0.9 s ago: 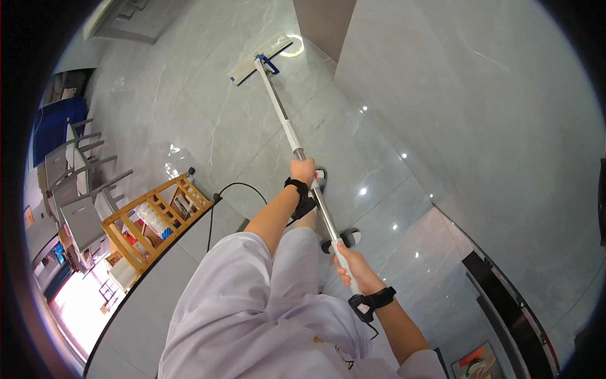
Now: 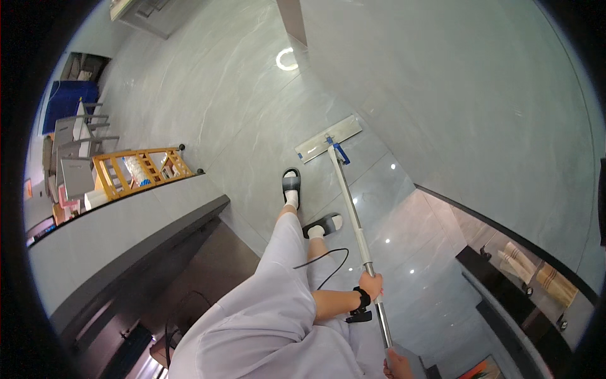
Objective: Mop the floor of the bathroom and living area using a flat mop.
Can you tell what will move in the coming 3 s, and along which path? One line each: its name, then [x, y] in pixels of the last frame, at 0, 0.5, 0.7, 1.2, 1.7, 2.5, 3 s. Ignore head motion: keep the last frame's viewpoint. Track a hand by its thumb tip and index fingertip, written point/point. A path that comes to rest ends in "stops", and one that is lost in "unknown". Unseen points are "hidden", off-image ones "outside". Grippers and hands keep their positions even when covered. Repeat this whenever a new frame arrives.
flat mop with white and silver handle: [357, 227] [304, 176] [249, 143] [209, 122] [284, 196] [262, 162] [241, 150]
left hand: [379, 274]/[376, 278] [340, 217]/[339, 221] [287, 169]/[288, 174] [239, 141]/[240, 144] [324, 224]/[326, 230] [297, 181]/[299, 187] [273, 167]/[275, 170]
right hand: [392, 355]/[389, 367] [369, 302]/[370, 320] [314, 237]/[318, 259] [246, 183]/[253, 204] [357, 290]/[359, 308] [329, 243]/[335, 264] [295, 225]/[300, 244]

